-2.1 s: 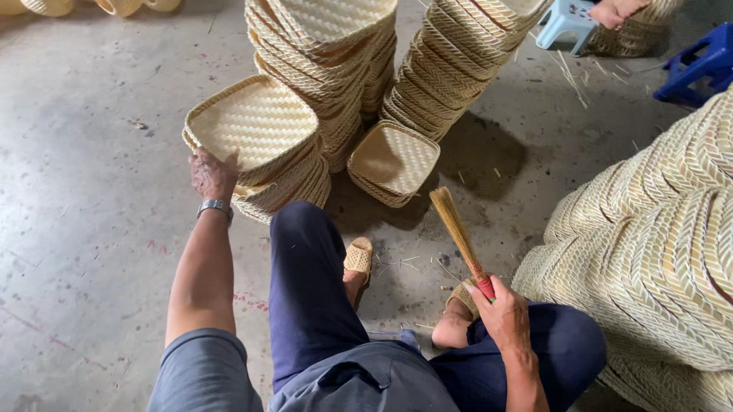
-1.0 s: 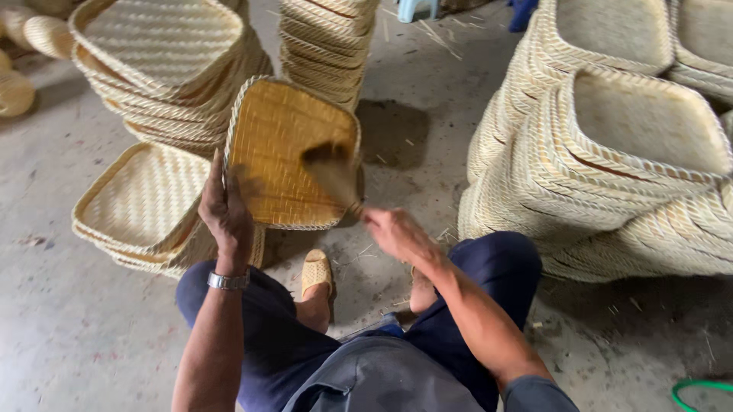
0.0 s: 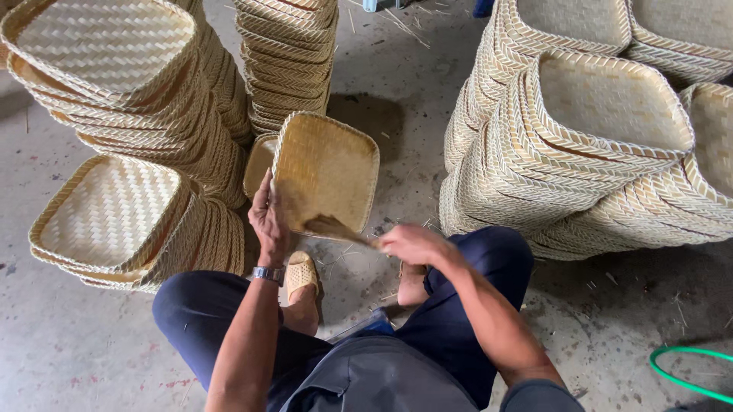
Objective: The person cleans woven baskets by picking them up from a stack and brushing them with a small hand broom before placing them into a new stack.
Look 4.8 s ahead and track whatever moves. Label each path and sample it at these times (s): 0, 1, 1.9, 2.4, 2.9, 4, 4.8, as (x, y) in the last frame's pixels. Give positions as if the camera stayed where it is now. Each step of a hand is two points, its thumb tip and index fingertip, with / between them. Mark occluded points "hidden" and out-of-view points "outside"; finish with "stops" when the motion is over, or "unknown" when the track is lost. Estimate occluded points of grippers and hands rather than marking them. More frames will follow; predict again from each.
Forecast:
small straw hand broom with red handle: (341, 232) (397, 172) (317, 208) (412, 118) (433, 151) (556, 44) outside
square woven bamboo basket: (326, 177) (352, 211) (318, 187) (325, 176) (334, 163) (442, 73) (612, 104)
left hand: (277, 188)/(272, 171) (352, 200)/(343, 194) (311, 198)/(312, 193) (291, 192)/(294, 181) (333, 201)/(332, 186) (360, 220)/(367, 199) (342, 250)/(343, 233)
right hand: (379, 237)/(385, 241) (386, 224)/(394, 217) (368, 231)/(362, 213) (421, 191)/(428, 171) (411, 210)/(417, 211) (544, 105)/(546, 114) (690, 147)/(699, 150)

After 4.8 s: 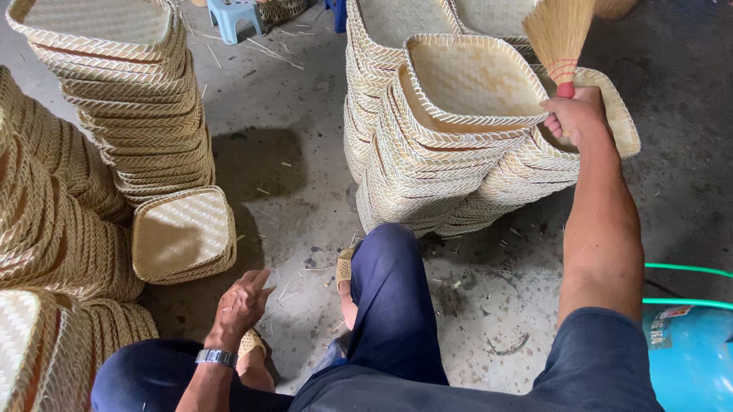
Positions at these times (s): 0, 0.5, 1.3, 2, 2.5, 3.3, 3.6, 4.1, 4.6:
small straw hand broom with red handle: (561, 44) (547, 48) (449, 69) (237, 125) (244, 116) (258, 121) (262, 116) (249, 117) (235, 118)
square woven bamboo basket: (94, 19) (94, 19) (94, 19) (94, 19) (94, 19) (109, 11) (93, 3) (144, 94) (163, 117)
left hand: (271, 289)/(268, 270) (271, 297)/(268, 278) (275, 298)/(268, 280) (269, 292)/(260, 275) (190, 152)/(184, 144) (122, 39)/(126, 52) (107, 55)/(112, 68) (153, 170)/(149, 168) (166, 173)/(158, 174)
right hand: (542, 104)/(549, 105) (533, 106)/(539, 107) (422, 151)/(430, 155) (259, 178)/(266, 179) (258, 166)/(269, 168) (273, 160)/(283, 161) (278, 157)/(286, 160) (282, 160)/(283, 155) (263, 144)/(267, 139)

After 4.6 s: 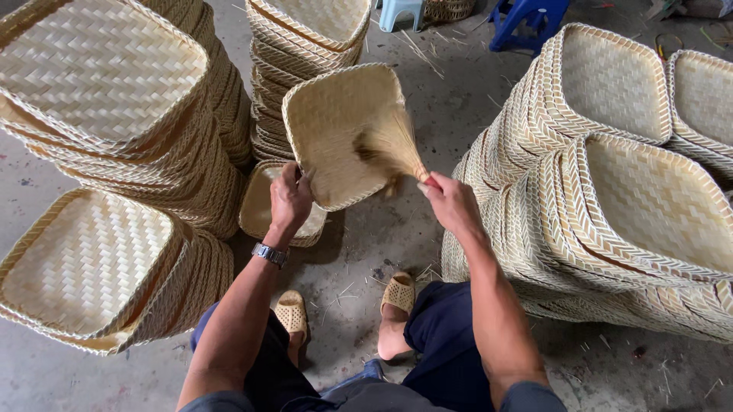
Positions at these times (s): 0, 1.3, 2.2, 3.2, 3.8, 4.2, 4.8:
small straw hand broom with red handle: (397, 149) (471, 147) (439, 197) (342, 199) (446, 170) (476, 175) (415, 188)
square woven bamboo basket: (346, 135) (373, 210) (362, 196) (336, 153) (376, 197) (406, 206) (390, 199)
left hand: (308, 173)/(301, 170) (329, 179)/(324, 165) (341, 201)/(345, 174) (308, 164)/(305, 143) (387, 255)/(399, 231) (366, 262)/(366, 254) (354, 229)/(352, 232)
right hand: (414, 186)/(417, 179) (433, 208)/(439, 197) (454, 227)/(448, 214) (392, 242)/(381, 230) (428, 218)/(432, 226) (448, 223)/(450, 231) (428, 237)/(440, 237)

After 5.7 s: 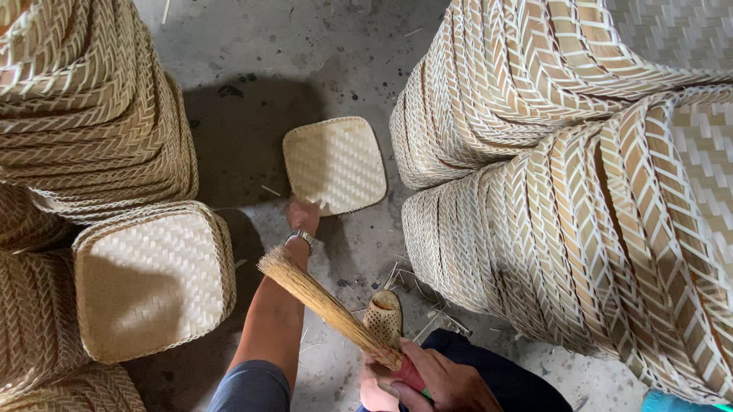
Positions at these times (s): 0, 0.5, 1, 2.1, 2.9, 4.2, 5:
small straw hand broom with red handle: (336, 315) (335, 318) (345, 321) (305, 354) (390, 315) (232, 365) outside
square woven bamboo basket: (334, 166) (345, 156) (358, 181) stops
left hand: (320, 200)/(298, 194) (315, 190)/(303, 181) (324, 293)/(308, 284) (3, 66)/outside outside outside outside
right hand: (400, 392)/(411, 340) (409, 384)/(411, 341) (402, 400)/(410, 353) (358, 410)/(374, 395) outside/(363, 404) outside/(297, 391) outside

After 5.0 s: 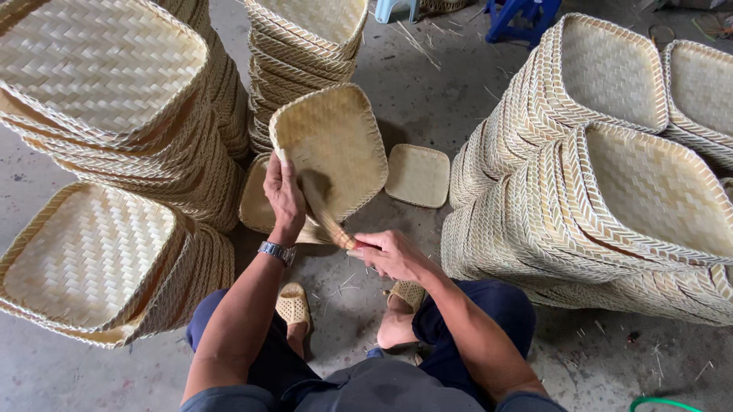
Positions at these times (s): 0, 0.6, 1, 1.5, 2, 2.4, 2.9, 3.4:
small straw hand broom with red handle: (324, 215) (462, 139) (379, 183) (397, 163) (400, 184) (332, 201) (416, 169) (410, 210)
square woven bamboo basket: (330, 154) (365, 186) (361, 187) (363, 197) (354, 173) (350, 156) (348, 153) (345, 125)
left hand: (285, 156)/(285, 140) (304, 161)/(301, 152) (373, 196)/(366, 183) (345, 184)/(352, 176) (322, 165)/(324, 150) (305, 157)/(305, 140) (286, 153)/(292, 138) (271, 151)/(277, 137)
right hand: (366, 244)/(363, 233) (426, 194)/(433, 184) (385, 232)/(395, 221) (426, 207)/(427, 186) (436, 217)/(430, 204) (370, 245)/(365, 228) (425, 214)/(421, 201) (462, 238)/(462, 213)

